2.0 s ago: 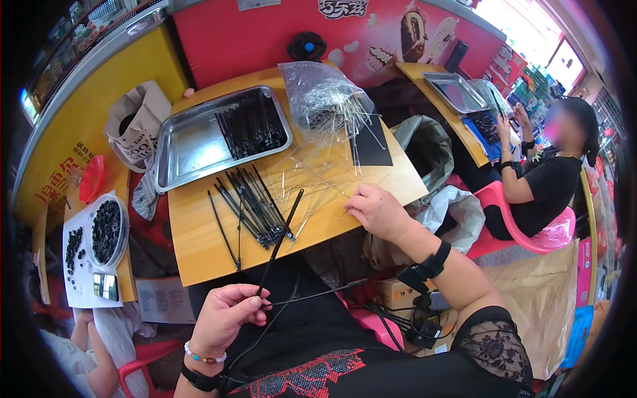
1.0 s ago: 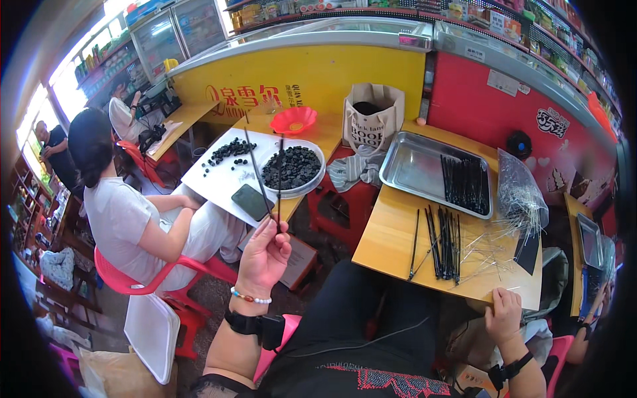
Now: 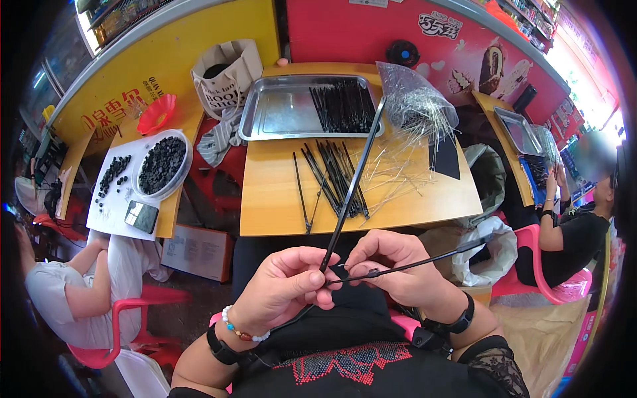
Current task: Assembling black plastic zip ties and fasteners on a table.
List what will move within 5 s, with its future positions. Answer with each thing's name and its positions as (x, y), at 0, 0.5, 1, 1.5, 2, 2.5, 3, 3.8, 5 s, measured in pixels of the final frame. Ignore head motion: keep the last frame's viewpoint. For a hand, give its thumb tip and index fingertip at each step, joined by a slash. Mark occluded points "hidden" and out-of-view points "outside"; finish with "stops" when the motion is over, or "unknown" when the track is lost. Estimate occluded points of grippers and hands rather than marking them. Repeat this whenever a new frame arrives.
black hinged plastic rib: (340, 221) (327, 215) (334, 222) (330, 225) (331, 225) (331, 224) (351, 228) (284, 201) (352, 207)
thin hooked metal wire: hidden (330, 263) (332, 263) (333, 267) (333, 266) (334, 256) (344, 263) hidden hidden
right hand: (357, 271)/(351, 266) (344, 268)/(339, 268) (339, 263)/(338, 263) (342, 267)/(339, 268) (343, 264)/(338, 264) (352, 257)/(352, 251) (358, 262)/(357, 256) (356, 260)/(341, 253) (357, 233)/(351, 233)

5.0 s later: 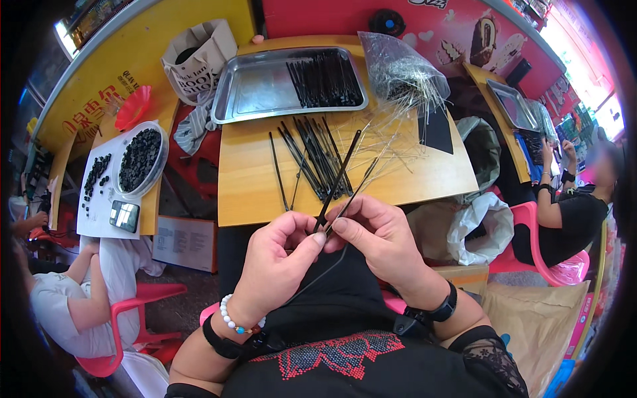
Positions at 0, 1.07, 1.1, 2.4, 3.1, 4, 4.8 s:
black hinged plastic rib: (333, 191) (265, 167) (264, 163) hidden hidden hidden hidden
black hinged plastic rib: (279, 175) (279, 175) (279, 175) (274, 165) (255, 173) (315, 182) (280, 183)
left hand: (319, 238)/(322, 234) (289, 191)/(295, 183) (286, 187)/(291, 180) (289, 195)/(285, 195) (260, 212)/(257, 200) (286, 241)/(297, 235) (270, 231)/(283, 222)
right hand: (339, 220)/(333, 221) (304, 215)/(308, 200) (304, 202)/(308, 189) (349, 204)/(351, 199) (336, 226)/(337, 220) (306, 215)/(309, 219) (310, 219)/(309, 216)

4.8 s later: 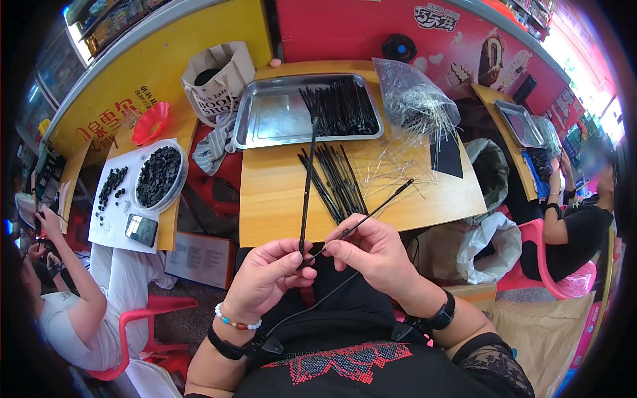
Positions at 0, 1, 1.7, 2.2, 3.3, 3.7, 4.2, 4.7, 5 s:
black hinged plastic rib: (305, 211) (323, 223) (324, 220) (321, 224) (334, 222) (317, 212) (315, 216) (308, 213) (309, 220)
thin hooked metal wire: hidden hidden hidden (402, 173) (410, 160) (365, 236) (341, 255) (325, 262) (325, 258)
left hand: (293, 254)/(305, 246) (293, 281)/(301, 272) (294, 278)/(303, 270) (295, 278)/(303, 272) (305, 273)/(315, 265) (296, 268)/(308, 258) (293, 266)/(316, 246) stops
right hand: (332, 245)/(331, 241) (390, 191)/(390, 189) (392, 227)/(389, 218) (411, 202)/(411, 199) (412, 171)/(410, 164) (372, 234)/(366, 225) (355, 268)/(355, 261) (338, 269)/(334, 267) (338, 267)/(335, 262)

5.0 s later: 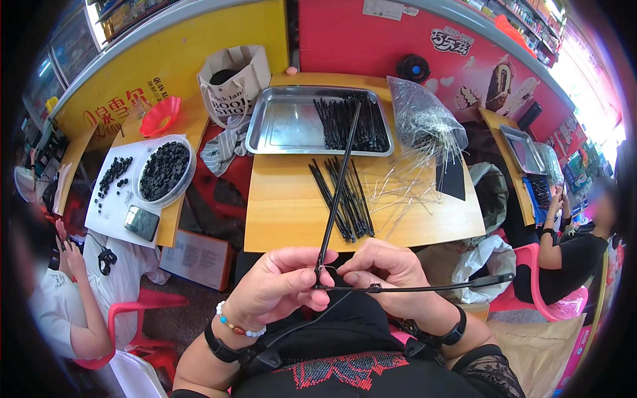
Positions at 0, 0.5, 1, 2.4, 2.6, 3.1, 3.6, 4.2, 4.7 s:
black hinged plastic rib: (327, 231) (326, 231) (326, 228) (325, 219) (325, 215) (338, 196) (341, 199) (334, 194) (319, 216)
thin hooked metal wire: (335, 269) (335, 264) (336, 262) (341, 253) (340, 247) hidden hidden hidden hidden
left hand: (304, 273)/(329, 254) (304, 272)/(329, 253) (305, 272)/(327, 253) (317, 263)/(329, 237) (315, 261)/(328, 233) (325, 252)/(341, 229) (326, 250)/(341, 229) (321, 243)/(332, 232) (313, 244)/(318, 240)
right hand: (347, 277)/(345, 273) (346, 273)/(343, 267) (346, 272)/(347, 265) (355, 263)/(348, 255) (351, 262)/(343, 254) (357, 251)/(355, 249) (356, 249)/(356, 250) (360, 249)/(356, 247) (355, 255)/(348, 245)

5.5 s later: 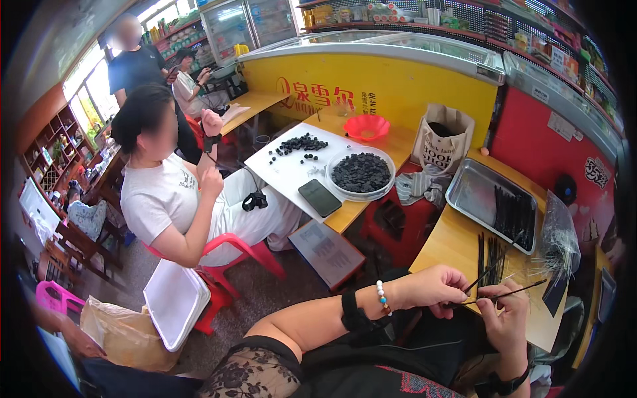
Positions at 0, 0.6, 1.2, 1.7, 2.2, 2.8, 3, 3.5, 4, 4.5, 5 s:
black hinged plastic rib: (476, 282) (477, 288) (466, 238) (394, 193) (373, 180) (363, 167) (356, 163) (365, 177) (371, 180) (340, 163) (332, 158)
left hand: (465, 297)/(464, 297) (467, 305)/(472, 306) (452, 264)/(455, 266) (395, 210)/(400, 211) (375, 199)/(381, 199) (363, 184)/(367, 183) (357, 179)/(361, 178) (365, 196)/(369, 195) (369, 199)/(374, 198) (340, 177)/(344, 174) (333, 169)/(337, 167)
right hand: (481, 303)/(487, 294) (483, 308)/(490, 298) (465, 266)/(474, 252) (401, 209)/(406, 195) (390, 198)/(393, 198) (382, 230)/(386, 231) (374, 241)/(378, 241) (369, 259)/(372, 258) (371, 265)/(374, 265) (372, 271)/(374, 270) (370, 279)/(371, 279)

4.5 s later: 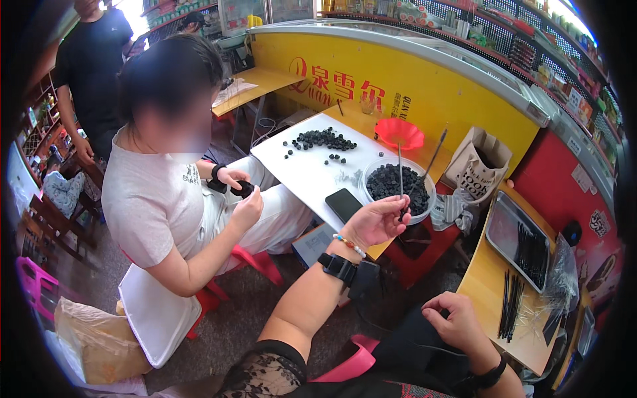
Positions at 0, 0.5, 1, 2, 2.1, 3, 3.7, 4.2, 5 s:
black hinged plastic rib: (401, 183) (391, 174) (407, 187) (442, 210) (441, 210) (445, 222) (445, 230) (442, 231) (440, 232)
left hand: (398, 200)/(404, 198) (390, 188)/(396, 187) (404, 205)/(410, 205) (439, 231)/(442, 232) (439, 232)/(442, 232) (442, 244)/(445, 244) (439, 253)/(442, 255) stops
right hand: (427, 314)/(428, 312) (423, 322)/(423, 321) (419, 332)/(418, 328) (404, 329)/(404, 326) (404, 329)/(404, 325) (405, 331)/(404, 328) (403, 331)/(403, 327) (401, 325)/(402, 322) (402, 324)/(402, 320)

